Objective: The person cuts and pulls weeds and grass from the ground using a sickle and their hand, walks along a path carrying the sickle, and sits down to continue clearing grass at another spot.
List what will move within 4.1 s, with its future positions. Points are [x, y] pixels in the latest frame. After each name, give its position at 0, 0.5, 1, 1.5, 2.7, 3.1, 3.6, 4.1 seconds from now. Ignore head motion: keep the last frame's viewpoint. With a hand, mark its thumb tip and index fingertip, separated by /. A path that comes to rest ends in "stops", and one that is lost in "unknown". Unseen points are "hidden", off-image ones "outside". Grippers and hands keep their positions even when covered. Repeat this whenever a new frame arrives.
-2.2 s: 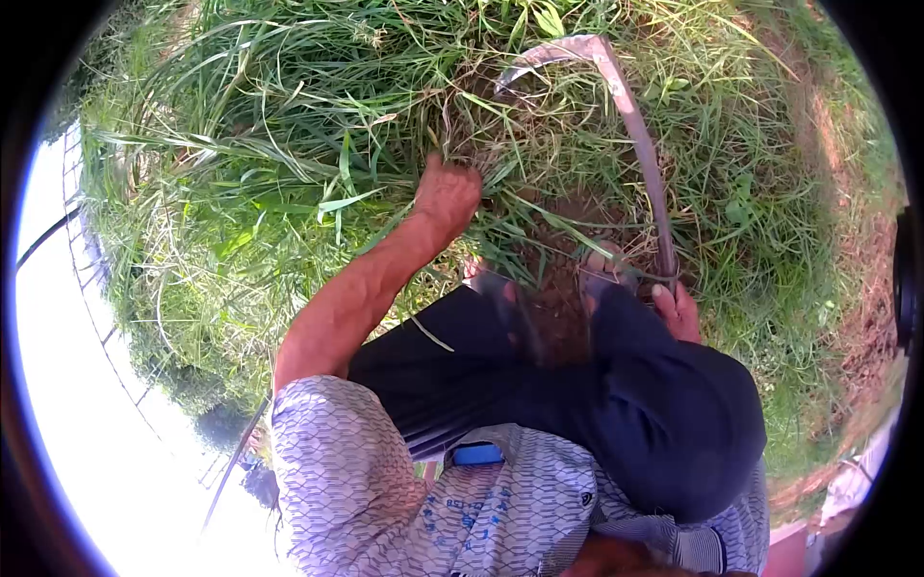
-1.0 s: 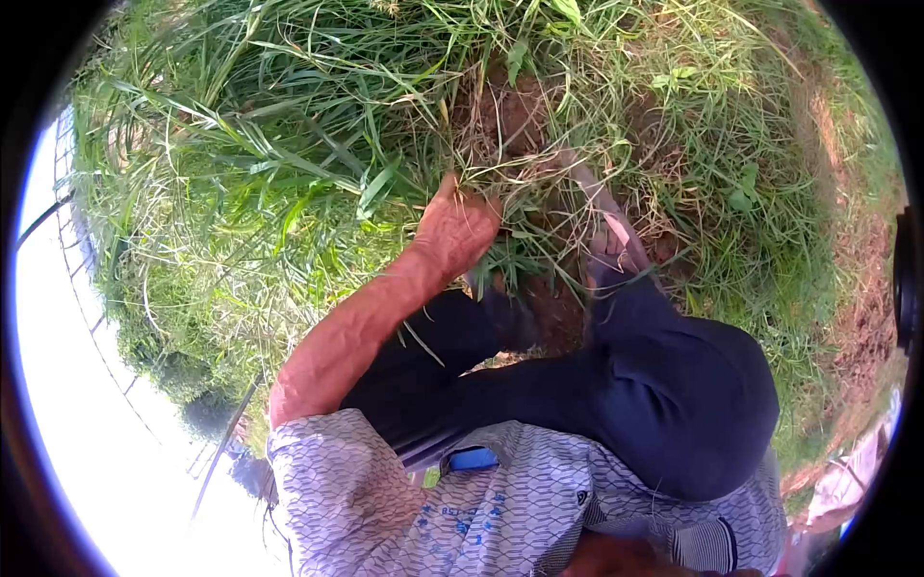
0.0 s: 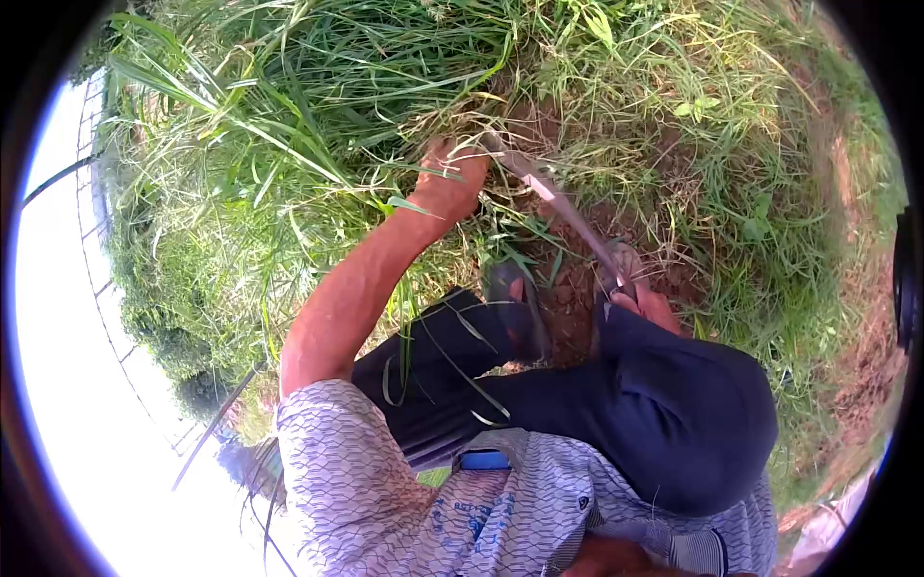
wooden-handled sickle: [560, 205] [612, 199] [555, 148] [540, 213] [508, 206] [458, 217] outside outside
bunch of long green grass: [361, 185] [362, 182] [253, 226] [349, 206] [335, 255] [412, 312] [114, 190] [198, 211]
left hand: [466, 186]/[478, 166] [455, 210]/[451, 208] [313, 261]/[316, 244] [432, 216]/[445, 188] [375, 279]/[380, 258] [385, 285]/[351, 284] [160, 146]/[143, 153] [225, 179]/[192, 182]
right hand: [619, 296]/[621, 291] [677, 319]/[685, 316] [623, 262]/[632, 257] [608, 271]/[619, 260] [599, 249]/[620, 238] [566, 249]/[574, 223] outside outside/[694, 16]

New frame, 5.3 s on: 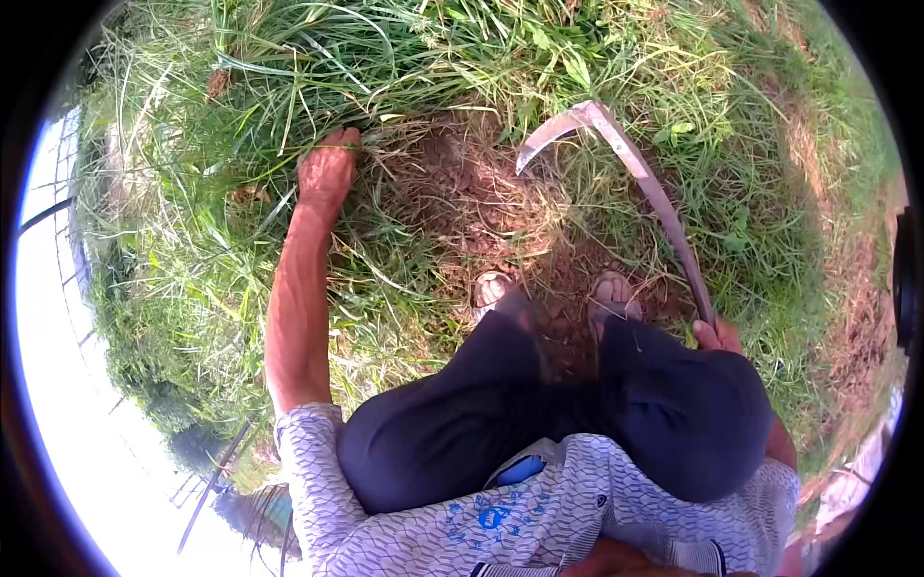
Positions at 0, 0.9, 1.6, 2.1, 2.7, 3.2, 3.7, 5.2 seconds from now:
wooden-handled sickle: [642, 176] [520, 170] [643, 182] [491, 208] [547, 206] [552, 229] [520, 244] [612, 139]
left hand: [345, 151]/[350, 139] [361, 162]/[373, 127] [372, 201]/[369, 175] [321, 185]/[322, 166] [372, 244]/[377, 199] [328, 241]/[333, 219] [359, 274]/[363, 247] [345, 174]/[331, 155]
right hand: [696, 321]/[697, 335] [585, 255]/[602, 260] [702, 320]/[706, 331] [557, 258]/[571, 256] [626, 274]/[642, 277] [644, 299]/[657, 295] [636, 293]/[648, 290] [667, 303]/[679, 308]

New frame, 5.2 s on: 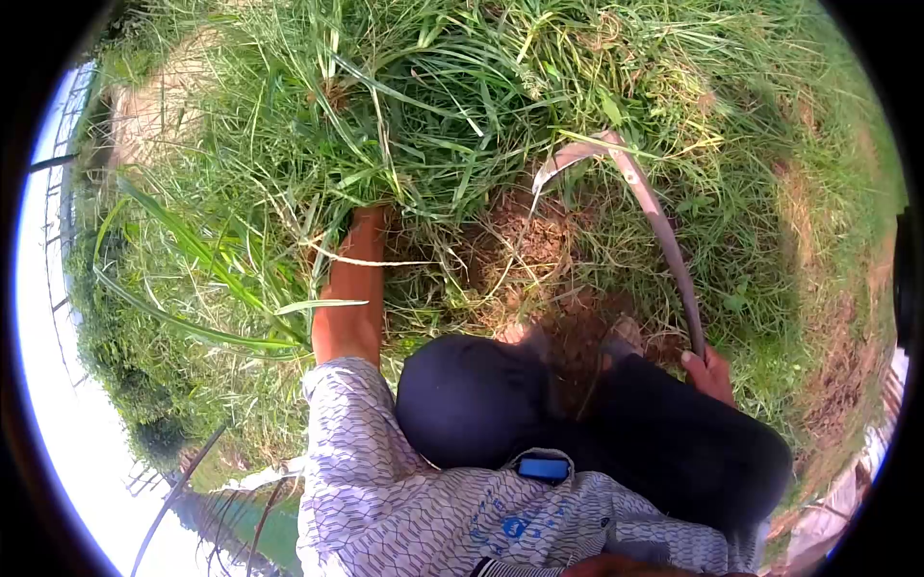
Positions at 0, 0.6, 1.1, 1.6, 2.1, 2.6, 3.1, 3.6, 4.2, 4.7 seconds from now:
wooden-handled sickle: [650, 206] [614, 143] [707, 205] [672, 187] [672, 221] [789, 270] [765, 302] [734, 279] [731, 290] [760, 249]
small tuft of pale grass stalks: hidden hidden hidden hidden hidden [732, 84] [655, 182] [657, 184] [649, 98] hidden
left hand: [386, 196]/[372, 173] [499, 300]/[498, 262] [580, 347]/[583, 302] [595, 182]/[605, 155] [497, 116]/[499, 112] [724, 87]/[707, 72] [635, 173]/[651, 165] [647, 163]/[642, 158] [644, 116]/[630, 100] outside
right hand: [680, 352]/[689, 356] [631, 212]/[635, 222] [699, 315]/[692, 326] [685, 302]/[681, 316] [672, 338]/[668, 348] [720, 355]/[709, 368] [689, 377]/[681, 384] [671, 372]/[663, 375] [690, 374]/[682, 373] [723, 369]/[717, 370]

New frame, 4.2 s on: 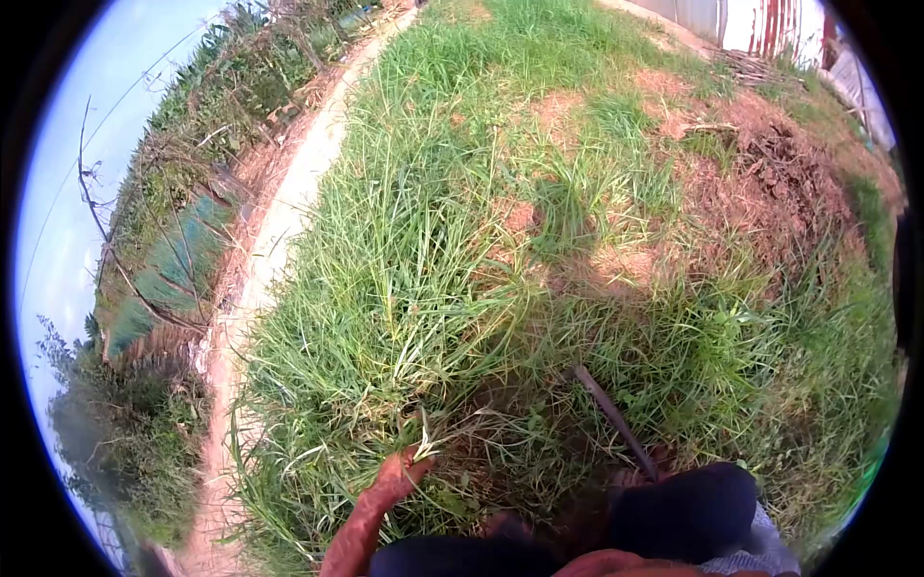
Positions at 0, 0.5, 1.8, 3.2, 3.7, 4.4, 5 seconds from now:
wooden-handled sickle: [612, 414] [592, 371] [523, 375] [519, 390] [515, 394] [542, 388] [587, 373]
left hand: [435, 461]/[429, 452] [308, 494]/[303, 495] [454, 429]/[444, 416] [467, 433]/[460, 416] [465, 431]/[458, 419] [449, 451]/[443, 433] [462, 515]/[459, 505]
right hand: [653, 482]/[652, 484] [678, 436]/[679, 439] [529, 389]/[531, 398] [527, 404]/[554, 412] [528, 413]/[547, 423] [576, 396]/[584, 405] [663, 433]/[668, 435]

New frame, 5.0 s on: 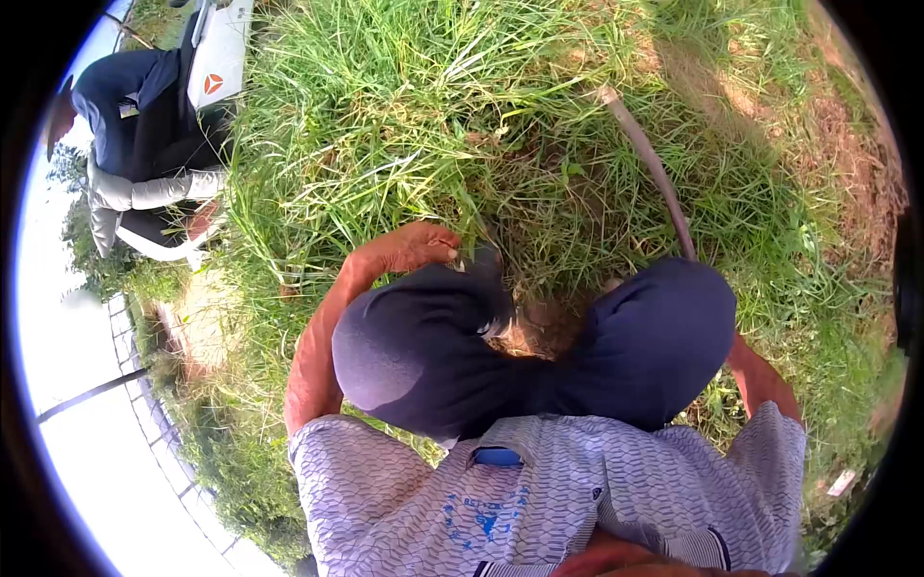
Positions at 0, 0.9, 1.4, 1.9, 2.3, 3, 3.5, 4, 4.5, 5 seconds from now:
wooden-handled sickle: [650, 162] [686, 146] [656, 146] [685, 181] [592, 81] [604, 103] [568, 85] [525, 107] [532, 107] [600, 145]
bunch of long green grass: hidden hidden hidden [479, 47] [469, 54] [437, 65] [435, 54] [424, 71] [427, 90] [403, 112]
left hand: [456, 251]/[456, 240] [361, 153]/[356, 122] [418, 80]/[413, 75] [489, 80]/[487, 76] [488, 89]/[483, 93] [431, 95]/[444, 83] [444, 88]/[443, 82] [438, 104]/[434, 102] [448, 121]/[443, 118] [404, 140]/[402, 133]
right hand: [690, 278]/[692, 284] [656, 286]/[662, 291] [651, 275]/[659, 278] [684, 309]/[688, 317] [599, 156]/[609, 165] [611, 180]/[624, 193] [582, 165]/[594, 181] [545, 168]/[560, 181] [557, 172]/[571, 185] [624, 227]/[633, 241]

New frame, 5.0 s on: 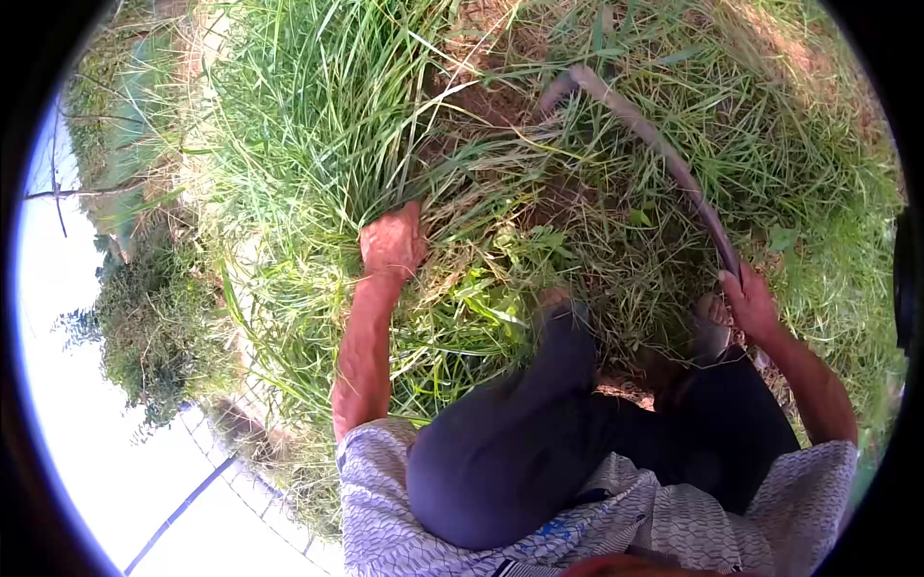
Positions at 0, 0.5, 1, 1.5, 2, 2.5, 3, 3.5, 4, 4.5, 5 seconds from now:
wooden-handled sickle: [667, 156] [579, 122] [575, 137] [533, 139] [519, 157] [513, 152] [532, 185] [564, 180] [527, 169] [502, 167] [511, 186]
bunch of long green grass: [397, 195] [349, 308] hidden hidden hidden hidden hidden hidden hidden hidden hidden
clump of green and dry weeds: hidden hidden hidden [410, 176] [410, 183] [411, 195] [408, 202] [412, 209] stops
left hand: [417, 232]/[409, 224] [372, 340]/[363, 345] [508, 184]/[475, 122] [439, 208]/[419, 205] [430, 211]/[423, 210] [426, 228]/[423, 223] [427, 226]/[421, 224] [429, 230]/[425, 231] [427, 235]/[422, 236] stops
right hand: [723, 274]/[730, 280] [651, 222]/[663, 228] [640, 249]/[651, 256] [607, 237]/[624, 240] [604, 240]/[623, 239] [594, 239]/[609, 239] [620, 256]/[636, 253] [657, 270]/[670, 267] [617, 255]/[627, 259] [582, 247]/[595, 252] [589, 259]/[606, 262]

